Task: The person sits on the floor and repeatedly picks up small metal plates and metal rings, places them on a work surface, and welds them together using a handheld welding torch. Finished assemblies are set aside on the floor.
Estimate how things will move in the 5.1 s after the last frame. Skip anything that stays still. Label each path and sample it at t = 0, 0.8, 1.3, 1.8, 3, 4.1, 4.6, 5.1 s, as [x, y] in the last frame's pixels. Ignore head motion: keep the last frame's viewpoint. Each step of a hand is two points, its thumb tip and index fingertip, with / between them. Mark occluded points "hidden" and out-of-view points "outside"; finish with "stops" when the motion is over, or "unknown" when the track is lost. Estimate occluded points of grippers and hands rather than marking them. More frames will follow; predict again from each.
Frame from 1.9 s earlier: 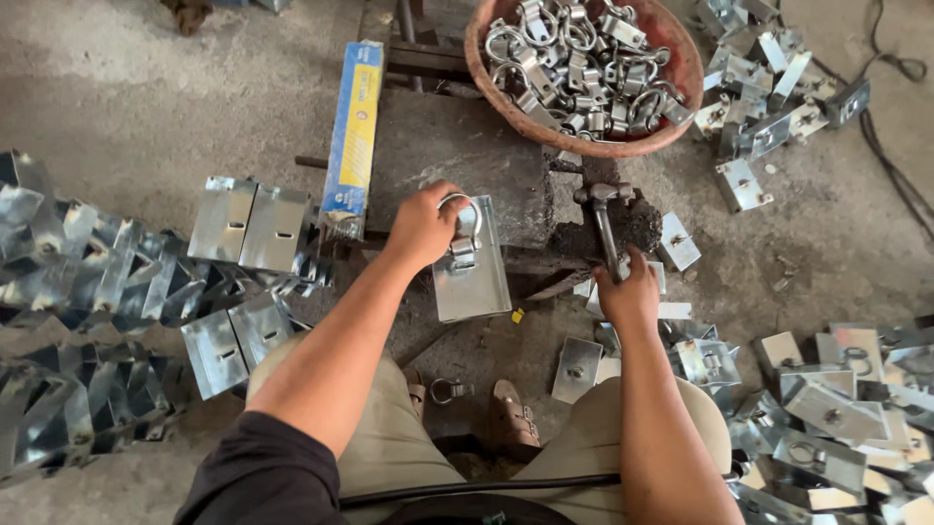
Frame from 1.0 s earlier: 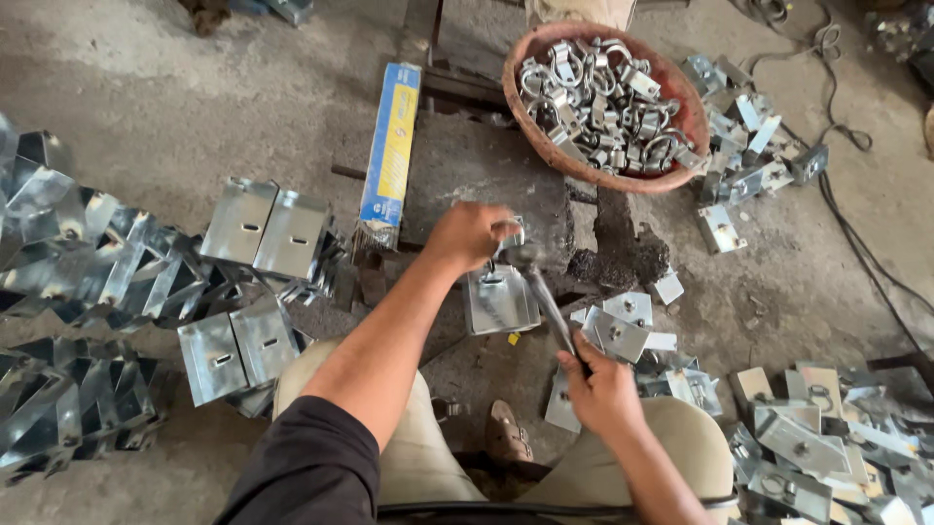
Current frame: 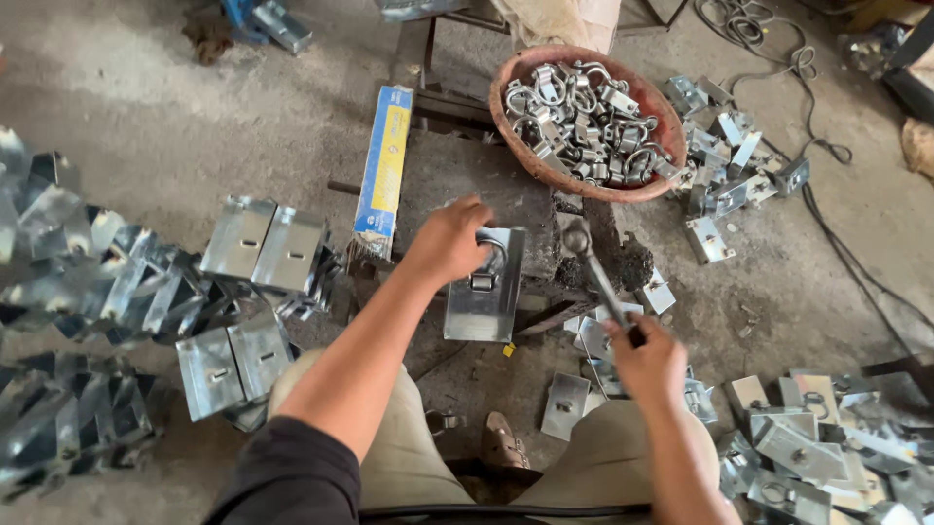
slotted metal plate: [485, 287] [495, 223] [485, 214] [478, 210] [476, 208] [476, 206] [475, 202] [473, 199]
welding electrode holder: hidden hidden hidden [748, 394] [681, 349] [675, 347] [665, 318] [671, 353]
left hand: [486, 245]/[482, 228] [494, 213]/[499, 200] [481, 202]/[478, 192] [471, 192]/[473, 185] [470, 192]/[466, 185] [470, 190]/[463, 187] stops
right hand: [608, 328]/[623, 318] [683, 347]/[688, 334] [695, 478]/[673, 474] [784, 373]/[755, 385] [666, 334]/[671, 347] [666, 332]/[673, 346] [637, 328]/[663, 323] [671, 332]/[663, 346]

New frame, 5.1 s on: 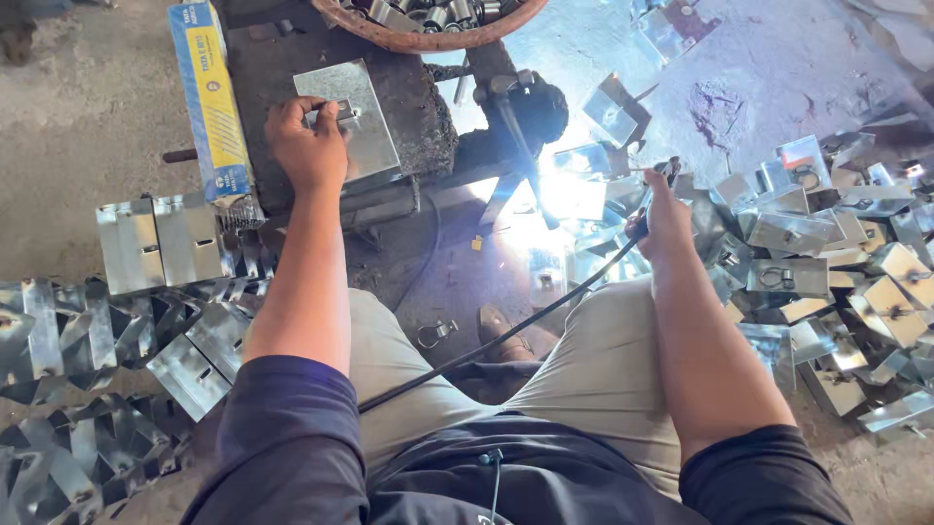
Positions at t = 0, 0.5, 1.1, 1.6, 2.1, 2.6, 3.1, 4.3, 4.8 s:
welding electrode holder: [655, 197] [665, 190] [595, 235] [564, 224] [563, 221] stops
left hand: [336, 110]/[323, 111] [336, 109]/[320, 105] [336, 113]/[276, 88] [338, 112]/[271, 88] [337, 109]/[268, 90] [333, 111]/[266, 92] [332, 112]/[272, 90] [324, 110]/[269, 90] [331, 112]/[264, 88]
right hand: [649, 174]/[646, 192] [661, 168]/[669, 176] [551, 249]/[598, 218] [520, 258]/[560, 225] [527, 257]/[556, 227] [521, 258]/[552, 225] stops

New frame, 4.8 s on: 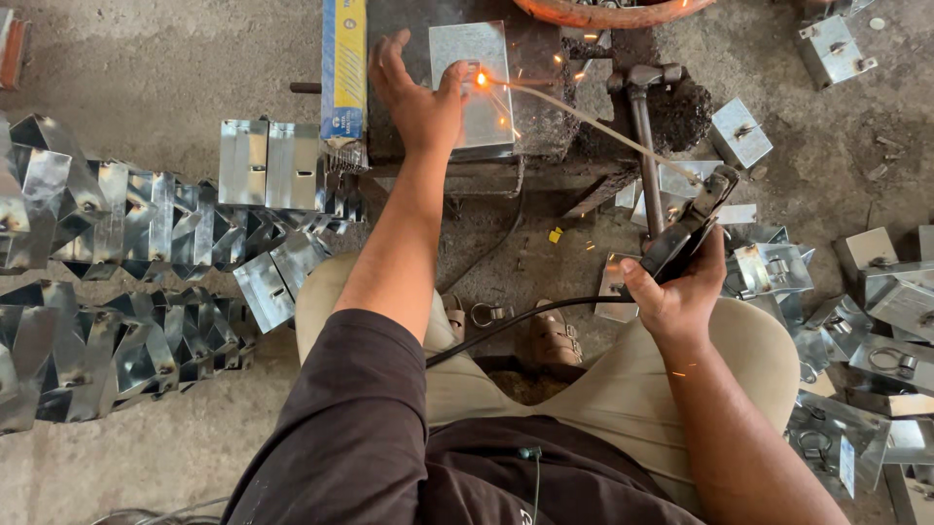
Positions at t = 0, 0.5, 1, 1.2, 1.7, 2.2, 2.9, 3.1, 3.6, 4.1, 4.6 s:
slotted metal plate: [471, 85] [474, 91] [465, 94] [457, 73] [462, 78] [485, 112] [491, 106] stops
welding electrode holder: [684, 233] [731, 233] [722, 228] [729, 233] [742, 232] [749, 215] [726, 221] [724, 218] [721, 215] stops
left hand: [461, 66]/[404, 30] [445, 53]/[397, 30] [521, 154]/[437, 115] [472, 120]/[411, 112] [409, 151]/[496, 140] [428, 168]/[419, 66] [433, 167]/[419, 71] [433, 165]/[419, 69] [430, 164]/[416, 69] [430, 165]/[418, 78] [431, 164]/[416, 80]
right hand: [626, 262]/[673, 236] [730, 225]/[736, 206] [732, 219]/[719, 207] [739, 229]/[729, 211] [753, 231]/[760, 202] [718, 221]/[746, 203] [693, 234]/[721, 200] [694, 231]/[717, 209] [694, 225]/[713, 195] stops

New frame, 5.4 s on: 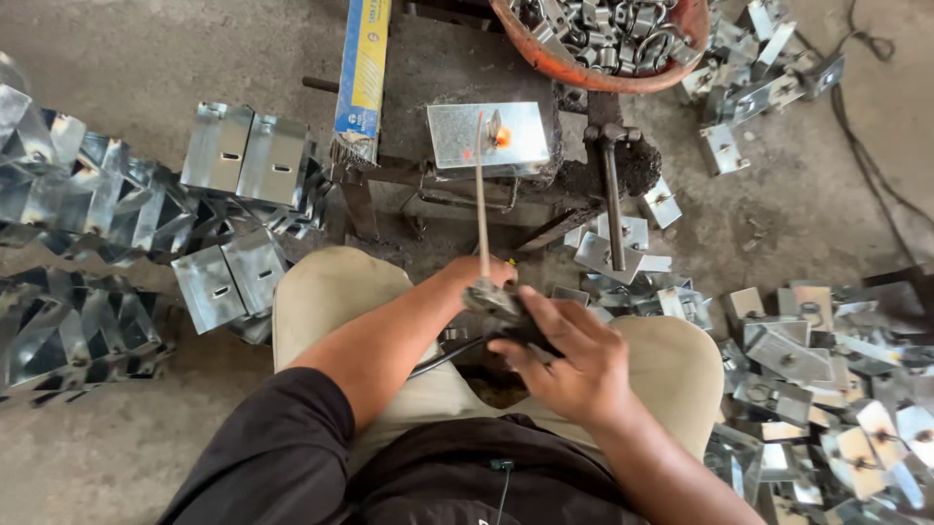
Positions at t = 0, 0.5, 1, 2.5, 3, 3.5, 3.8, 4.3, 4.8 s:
slotted metal plate: [487, 134] [487, 134] [487, 134] [487, 134] [504, 128] [579, 172] outside hidden hidden
welding electrode holder: [520, 319] [438, 306] [429, 307] [587, 263] [754, 373] [715, 389] stops
left hand: [526, 304]/[519, 281] [530, 295]/[528, 273] [531, 295]/[530, 272] [516, 270]/[517, 236] [462, 184]/[451, 81] [565, 224]/[614, 169] [900, 355]/outside [530, 286]/[540, 250] [276, 283]/[272, 263]
right hand: [498, 348]/[527, 290] [461, 326]/[472, 270] [457, 326]/[465, 268] [594, 260]/[628, 220] [764, 369]/[746, 360] [707, 395]/[696, 407] [709, 413]/[702, 423] [776, 391]/[768, 396] [709, 266]/[711, 266]

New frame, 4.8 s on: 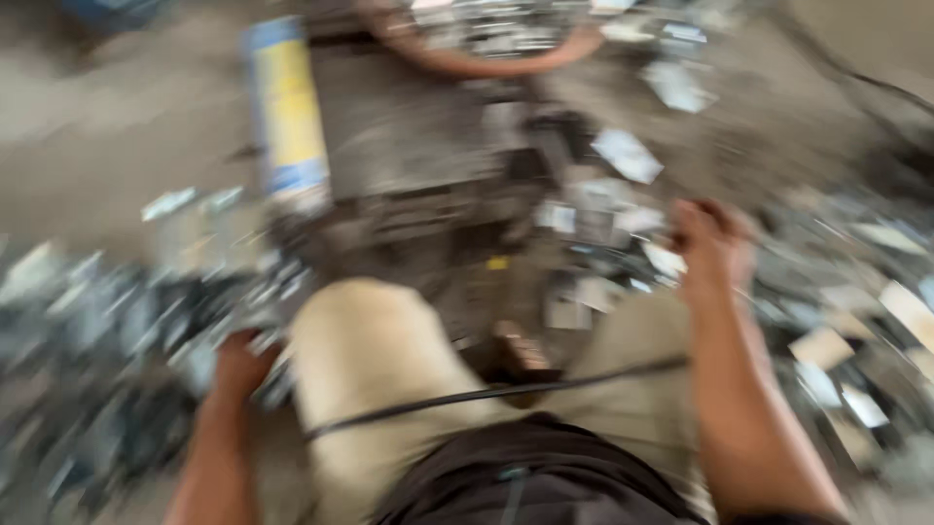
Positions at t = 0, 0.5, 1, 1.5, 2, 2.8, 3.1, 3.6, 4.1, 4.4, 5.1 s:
ball-peen hammer: [575, 147] [575, 147] [575, 147] [575, 147] [575, 147] [575, 147] [575, 147] [575, 147] [582, 152] [786, 200] [531, 211]
slotted metal plate: [233, 230] [233, 230] [265, 235] [399, 230] [424, 208] [417, 252] [417, 252] [445, 228] [468, 223] stops
metal ring with clip: hidden hidden hidden hidden hidden outside [511, 166] [439, 185] [442, 174] stops
left hand: [272, 349]/[264, 331] [305, 319]/[289, 307] [269, 271]/[272, 262] [352, 265]/[353, 231] [466, 271]/[458, 249] outside/[478, 0] [498, 141]/[499, 155] [431, 146]/[425, 152] [441, 144]/[431, 146] [447, 142]/[436, 142] [442, 148]/[437, 126]
right hand: [685, 212]/[688, 211] [578, 216]/[580, 205] [564, 228]/[563, 211] [535, 197]/[535, 179] [514, 215]/[513, 206] [527, 190]/[533, 162] [513, 208]/[540, 192] [542, 196]/[565, 154] [585, 198]/[601, 169] [718, 164]/[732, 133] [576, 274]/[582, 231]

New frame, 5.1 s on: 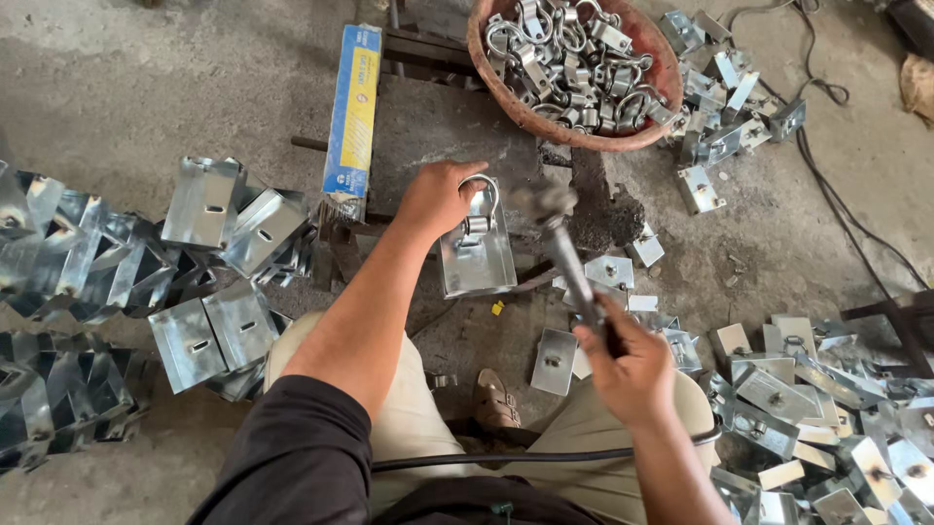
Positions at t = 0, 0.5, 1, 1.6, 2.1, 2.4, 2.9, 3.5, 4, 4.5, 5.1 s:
ball-peen hammer: [569, 265] [537, 260] [614, 252] [640, 243] stops
welding electrode holder: hidden hidden hidden hidden [711, 421] [816, 348] [651, 311] [628, 304] stops
slotted metal plate: [477, 251] [478, 249] [481, 240] [450, 185] [455, 178] [450, 178] [443, 175] [436, 173] [434, 171] [435, 169] hidden
metal ring with clip: [477, 206] [473, 215] [498, 226] hidden hidden hidden hidden hidden hidden hidden hidden
left hand: [487, 185]/[487, 164] [465, 195]/[475, 171] [485, 206]/[481, 195] [468, 188]/[461, 170] [462, 165]/[459, 158] [453, 160]/[454, 154] [454, 157]/[424, 134] [454, 155]/[420, 130] [453, 157]/[415, 133] [452, 151]/[410, 124] [450, 150]/[410, 124]
right hand: [582, 333]/[596, 295] [552, 311]/[557, 291] [604, 288]/[615, 271] [692, 324]/[710, 310] [712, 407]/[704, 397] [843, 358]/[818, 334] [600, 321]/[629, 295] [575, 322]/[601, 298] [575, 321]/[602, 296] [574, 322]/[600, 297] [573, 323]/[593, 299]

